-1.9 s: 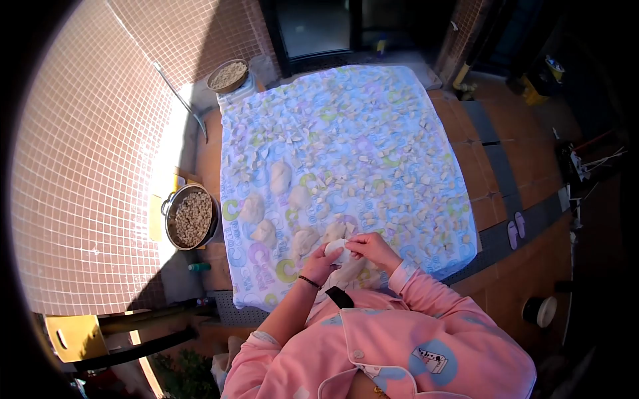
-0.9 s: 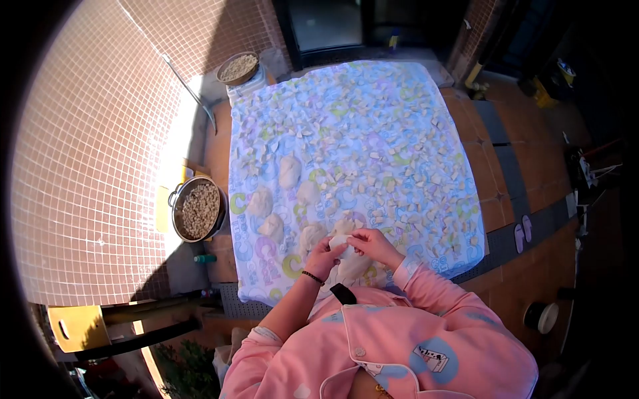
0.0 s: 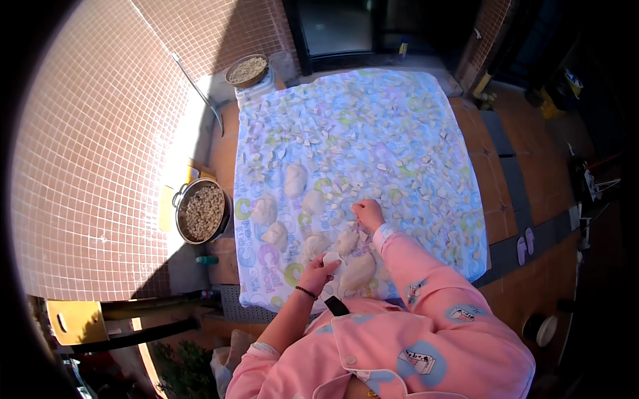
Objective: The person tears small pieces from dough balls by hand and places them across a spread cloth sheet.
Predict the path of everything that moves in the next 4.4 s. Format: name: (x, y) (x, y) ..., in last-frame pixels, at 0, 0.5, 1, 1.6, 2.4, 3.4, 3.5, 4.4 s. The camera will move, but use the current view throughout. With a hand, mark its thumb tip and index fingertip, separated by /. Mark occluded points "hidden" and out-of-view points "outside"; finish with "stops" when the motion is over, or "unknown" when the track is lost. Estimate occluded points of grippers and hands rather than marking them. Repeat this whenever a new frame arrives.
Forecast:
pale flattened dough lump: (332, 260) (326, 256) (334, 260) (329, 259) (335, 259) (331, 253) (332, 252) (319, 260)
left hand: (337, 261)/(338, 257) (333, 258)/(334, 253) (341, 263)/(340, 260) (334, 260)/(337, 255) (340, 262)/(340, 257) (333, 255)/(333, 249) (334, 256)/(335, 249) (322, 261)/(324, 255)
right hand: (353, 207)/(354, 210) (355, 210)/(360, 214) (343, 255)/(344, 258) (370, 214)/(370, 216) (346, 255)/(344, 255) (340, 252)/(339, 248) (342, 253)/(339, 249) (350, 218)/(351, 216)

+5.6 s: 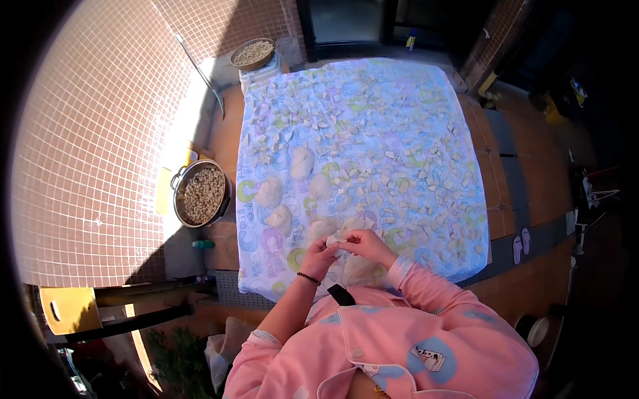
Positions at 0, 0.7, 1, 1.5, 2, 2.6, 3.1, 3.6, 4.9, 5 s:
pale flattened dough lump: (333, 241) (336, 242) (338, 244) (343, 245) (327, 245) (347, 252) (340, 248) (344, 246) (361, 251) (361, 251)
left hand: (334, 244)/(336, 238) (339, 245)/(341, 238) (340, 246)/(340, 238) (342, 245)/(344, 238) (327, 248)/(328, 241) (346, 256)/(349, 250) (341, 253)/(343, 245) (343, 252)/(345, 247) (356, 254)/(358, 250) (357, 256)/(359, 250)
right hand: (341, 244)/(343, 244) (374, 217)/(379, 211) (361, 231)/(364, 225) (355, 242)/(353, 242) (348, 214)/(347, 209) (355, 254)/(353, 254) (373, 218)/(376, 214) (351, 248)/(350, 245) (369, 254)/(368, 249) (367, 255)/(365, 251)

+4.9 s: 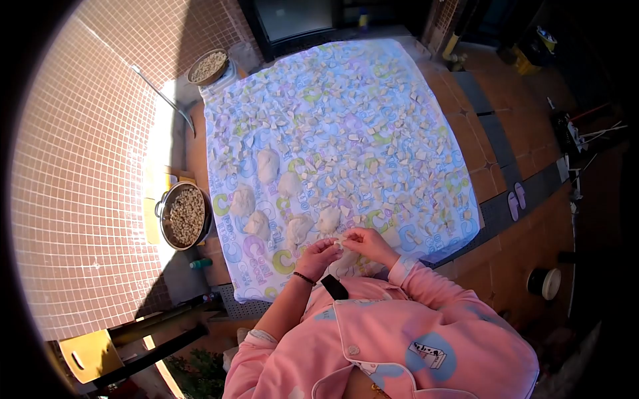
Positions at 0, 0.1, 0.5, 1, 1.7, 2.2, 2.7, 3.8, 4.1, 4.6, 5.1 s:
small pale dough ball: (329, 220) (329, 220) (329, 220) (329, 220) (329, 216) (326, 219) (318, 231) (317, 241) stops
left hand: (334, 246)/(336, 241) (335, 247)/(337, 241) (337, 247)/(340, 243) (343, 249)/(340, 241) (336, 226)/(320, 214) (332, 225)/(316, 215) (315, 235)/(314, 227) (318, 245)/(315, 238) stops
right hand: (346, 244)/(345, 239) (344, 245)/(342, 241) (354, 240)/(352, 240) (358, 230)/(358, 225) (365, 237)/(363, 239) (357, 229)/(357, 228) (331, 216)/(332, 212) (341, 234)/(337, 225) (332, 243)/(329, 237) (337, 234)/(337, 226) (330, 243)/(329, 239)

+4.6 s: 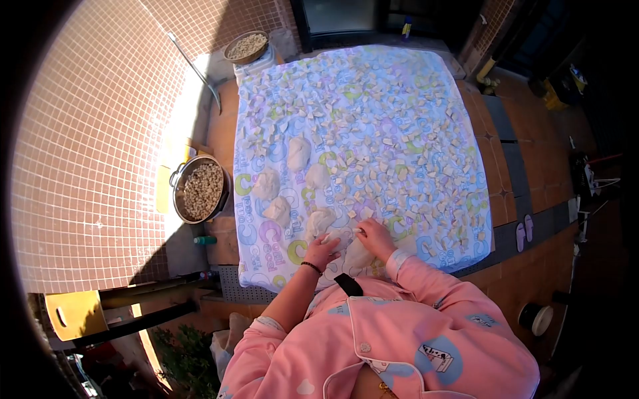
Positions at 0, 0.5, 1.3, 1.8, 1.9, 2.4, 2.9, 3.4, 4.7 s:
small pale dough ball: (338, 238) (339, 240) (331, 238) (334, 239) (334, 239) (326, 241) (317, 245) (333, 250) (324, 255)
left hand: (338, 240)/(334, 235) (341, 242)/(340, 234) (332, 240)/(328, 233) (336, 240)/(335, 235) (339, 242)/(338, 236) (332, 242)/(330, 237) (322, 244)/(322, 238) (339, 253)/(338, 248) (329, 258)/(330, 251)
right hand: (359, 233)/(360, 226) (351, 240)/(350, 236) (350, 229)/(353, 225) (346, 234)/(345, 230) (344, 237)/(344, 233) (345, 219)/(349, 215) (332, 222)/(333, 218) (342, 247)/(344, 251) (346, 250)/(344, 253)

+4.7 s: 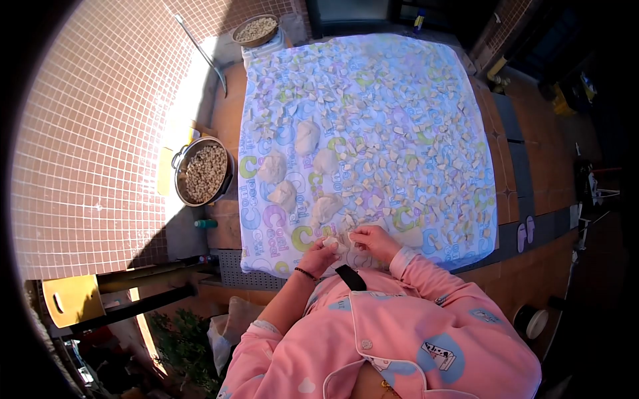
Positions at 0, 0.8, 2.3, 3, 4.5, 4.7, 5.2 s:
small pale dough ball: (330, 242) (317, 239) (331, 254) (311, 243) (307, 246) (305, 245) (301, 236)
left hand: (335, 246)/(336, 239) (319, 239)/(321, 233) (331, 256)/(330, 250) (313, 245)/(311, 240) (307, 249)/(308, 243) (305, 249)/(307, 243) (302, 242)/(303, 237)
right hand: (352, 239)/(351, 241) (335, 230)/(338, 229) (341, 255)/(345, 257) (339, 225)/(341, 221) (312, 250)/(314, 250) (316, 248)/(316, 251) (317, 247)/(319, 245)

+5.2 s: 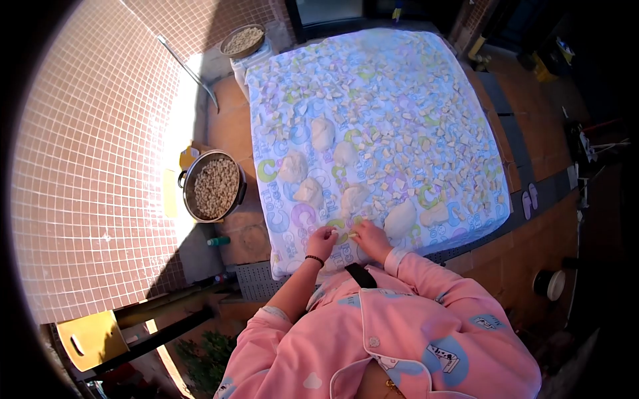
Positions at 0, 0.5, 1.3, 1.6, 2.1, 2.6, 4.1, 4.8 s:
wide pale dough ball: (353, 199) (353, 199) (356, 191) (355, 192) (345, 197) (367, 208) (321, 212) (333, 219)
left hand: (336, 236)/(335, 231) (350, 212)/(342, 200) (362, 205)/(351, 190) (360, 202)/(353, 193) (346, 205)/(344, 194) (373, 225)/(369, 202) (333, 214)/(332, 207) (341, 224)/(343, 218)
right hand: (354, 237)/(355, 234) (372, 230)/(375, 232) (375, 228)/(378, 229) (376, 229)/(377, 228) (379, 214)/(376, 221) (390, 211)/(383, 209) (357, 186)/(358, 183) (361, 210)/(358, 212)

